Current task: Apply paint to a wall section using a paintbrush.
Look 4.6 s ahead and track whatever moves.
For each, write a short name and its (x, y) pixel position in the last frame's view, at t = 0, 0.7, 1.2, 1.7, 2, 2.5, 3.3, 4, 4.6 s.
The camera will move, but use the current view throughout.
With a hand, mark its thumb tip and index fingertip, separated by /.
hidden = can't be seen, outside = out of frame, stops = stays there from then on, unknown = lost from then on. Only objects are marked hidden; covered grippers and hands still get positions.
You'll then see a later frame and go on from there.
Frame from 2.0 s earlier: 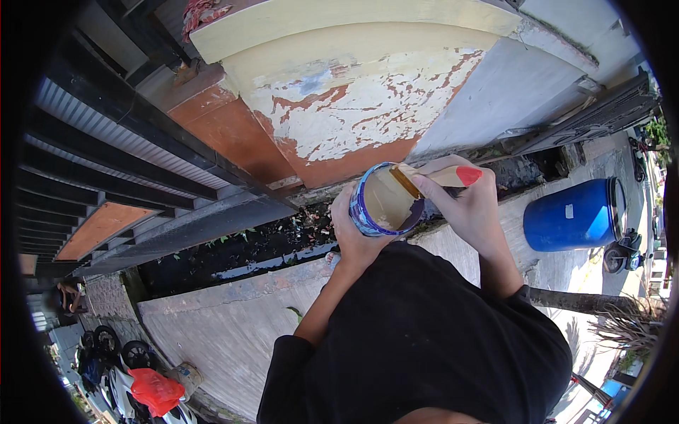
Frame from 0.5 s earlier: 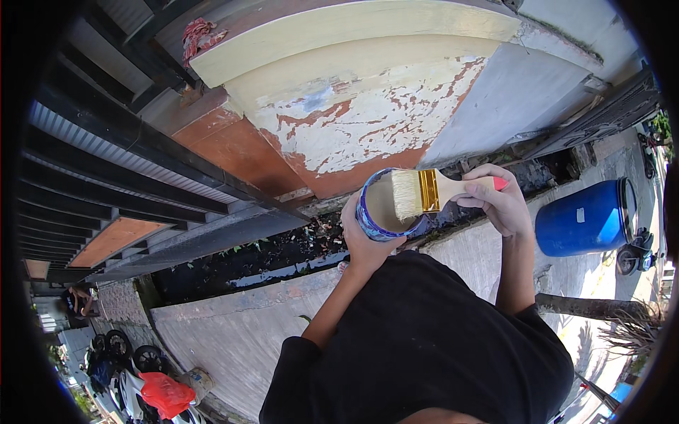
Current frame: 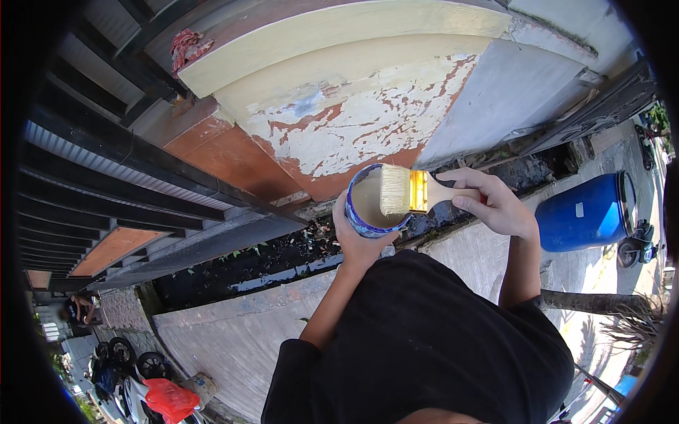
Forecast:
blue paint can: (379, 201) (391, 193) (392, 188) (384, 196) (382, 199) (381, 202) (377, 203) (366, 204) (373, 202)
wooden-handled paintbrush: (429, 191) (440, 183) (446, 147) (473, 79) (471, 72) (473, 73) (463, 72) (462, 78) (458, 91)
left hand: (398, 227)/(348, 190) (407, 219)/(362, 180) (413, 212)/(367, 177) (412, 222)/(363, 185) (410, 224)/(362, 186) (410, 228)/(363, 190) (406, 228)/(362, 188) (397, 226)/(350, 189) (405, 224)/(359, 185)
right hand: (456, 203)/(444, 182) (463, 185)/(449, 200) (459, 154)/(446, 164) (467, 82)/(455, 88) (465, 72)/(453, 76) (467, 75)/(453, 80) (457, 72)/(443, 77) (456, 81)/(443, 87) (454, 96)/(443, 104)

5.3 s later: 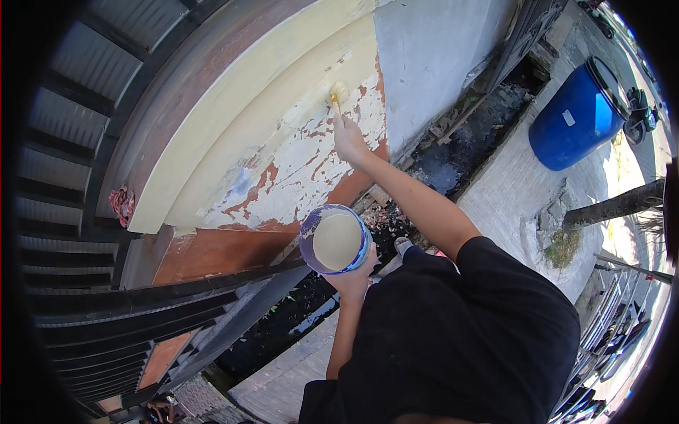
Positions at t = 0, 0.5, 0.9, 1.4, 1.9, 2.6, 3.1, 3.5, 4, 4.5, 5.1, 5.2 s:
blue paint can: (335, 240) (341, 237) (333, 246) (332, 240) (332, 245) (329, 245) (328, 249) (325, 252) (321, 253) (322, 256) stops
wooden-handled paintbrush: (336, 105) (384, 90) (366, 78) (356, 114) (360, 91) (323, 109) (333, 82) (349, 95) (317, 143) (294, 138) (362, 95) (343, 113)
left hand: (373, 247)/(316, 231) (380, 246)/(320, 229) (371, 250)/(312, 238) (371, 246)/(312, 232) (369, 249)/(311, 237) (366, 247)/(307, 239) (365, 254)/(309, 245) (362, 255)/(305, 247) (359, 254)/(302, 249) (360, 258)/(302, 255) stops
right hand: (334, 118)/(333, 131) (378, 102)/(378, 101) (365, 86)/(368, 82) (361, 122)/(357, 118) (355, 106)/(353, 102) (324, 125)/(324, 116) (331, 99)/(334, 86) (349, 111)/(345, 106) (327, 153)/(325, 144) (302, 153)/(302, 141) (361, 106)/(359, 106) (341, 125)/(339, 126)

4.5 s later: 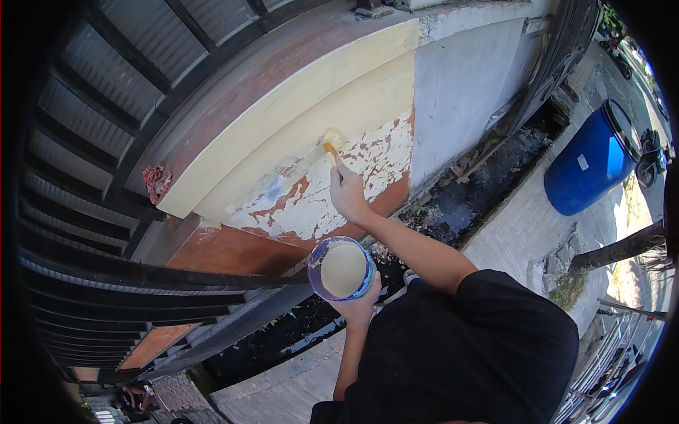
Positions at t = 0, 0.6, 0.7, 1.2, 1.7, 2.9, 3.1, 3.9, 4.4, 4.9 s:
blue paint can: (342, 268) (342, 272) (342, 270) (347, 262) (345, 265) (348, 254) (345, 262) (326, 280) (330, 281) (334, 280)
wooden-handled paintbrush: (332, 153) (399, 123) (379, 138) (408, 150) (402, 127) (367, 173) (386, 142) (321, 199) (321, 190) (343, 162)
left hand: (378, 275)/(322, 264) (378, 278)/(320, 266) (378, 275)/(322, 263) (382, 269)/(329, 253) (380, 272)/(327, 256) (383, 263)/(329, 247) (381, 269)/(326, 254) (363, 282)/(310, 274) (366, 285)/(312, 275) (370, 285)/(314, 276)
right hand: (338, 168)/(339, 157) (396, 134)/(394, 134) (376, 149)/(373, 149) (407, 159)/(407, 154) (398, 135)/(395, 136) (375, 181)/(376, 167) (382, 154)/(387, 141) (333, 208)/(331, 191) (328, 205)/(329, 187) (340, 180)/(343, 164)

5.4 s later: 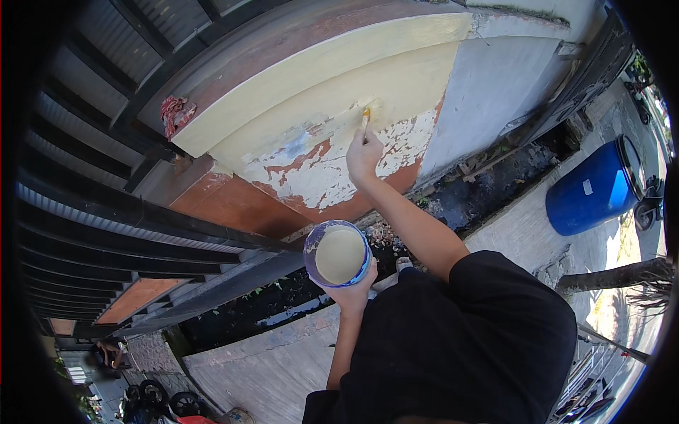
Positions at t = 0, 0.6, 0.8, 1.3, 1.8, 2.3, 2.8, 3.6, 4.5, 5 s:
blue paint can: (337, 254) (332, 250) (325, 253) (320, 258) (326, 264) (325, 267) (328, 266) (366, 247) (373, 249) (366, 248)
wooden-handled paintbrush: (365, 119) (332, 130) (325, 162) (309, 176) (372, 140) (377, 146) (365, 152) (414, 202) (372, 250) (378, 227)
left hand: (373, 262)/(316, 249) (368, 258)/(309, 246) (361, 259)/(302, 248) (359, 264)/(299, 252) (364, 267)/(306, 255) (364, 268)/(309, 254) (365, 271)/(313, 257) (385, 263)/(330, 240) (390, 272)/(333, 247) (384, 272)/(327, 248)
right hand: (357, 132)/(359, 125) (326, 146)/(326, 136) (333, 171)/(328, 163) (320, 185)/(317, 176) (365, 151)/(365, 153) (380, 147)/(380, 145) (363, 161)/(363, 161) (435, 196)/(431, 174) (389, 239)/(389, 235) (411, 221)/(392, 212)

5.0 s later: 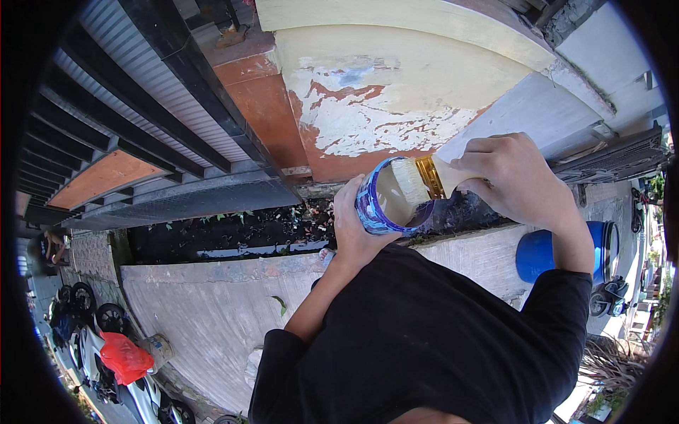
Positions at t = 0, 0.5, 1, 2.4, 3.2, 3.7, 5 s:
blue paint can: (395, 197) (411, 198) (413, 200) (411, 201) (403, 204) (390, 198) (344, 213)
wooden-handled paintbrush: (442, 175) (426, 177) (428, 180) (433, 181) (422, 206) (432, 190) (351, 112)
left hand: (398, 230)/(359, 180) (411, 232)/(379, 176) (411, 234)/(382, 180) (410, 234)/(374, 184) (412, 239)/(373, 187) (405, 229)/(357, 184) (372, 234)/(309, 210)
right hand: (475, 183)/(464, 167) (459, 202)/(459, 195) (465, 196)/(463, 188) (472, 207)/(463, 185) (447, 218)/(439, 198) (453, 197)/(447, 187) (356, 124)/(356, 134)

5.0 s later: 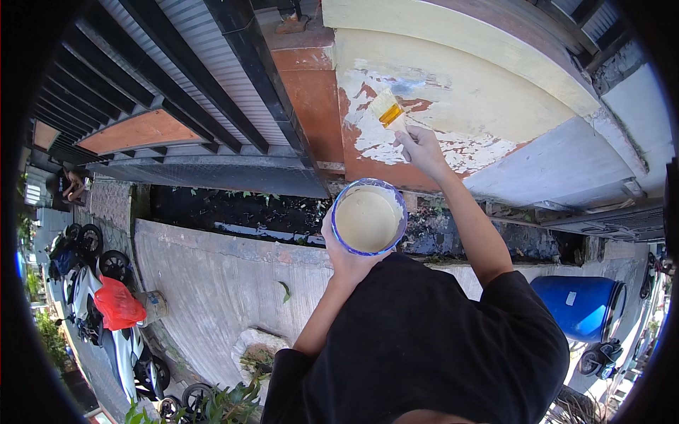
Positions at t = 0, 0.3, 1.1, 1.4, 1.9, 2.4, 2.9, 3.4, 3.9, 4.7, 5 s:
blue paint can: (369, 217) (360, 222) (354, 216) (349, 220) (355, 221) (350, 212) (350, 210) (354, 211) (355, 209) (347, 210) (347, 214)
wooden-handled paintbrush: (396, 121) (357, 116) (363, 111) (396, 128) (363, 115) (389, 107) (362, 107) (441, 139) (360, 111) (374, 119) (365, 139)
left hand: (392, 243)/(337, 207) (381, 244)/(325, 214) (383, 242)/(322, 209) (378, 242)/(316, 212) (379, 242)/(318, 212) (379, 236)/(318, 204) (380, 236)/(321, 202) (381, 237)/(325, 202) (381, 236)/(326, 199) (377, 235)/(321, 201) (376, 237)/(317, 206)
right hand: (398, 134)/(396, 143) (362, 128)/(361, 122) (367, 122)/(366, 114) (396, 138)/(399, 131) (370, 126)/(375, 118) (394, 118)/(400, 117) (368, 117)/(375, 116) (437, 146)/(443, 151) (365, 120)/(371, 120) (377, 129)/(384, 131) (368, 148)/(376, 143)

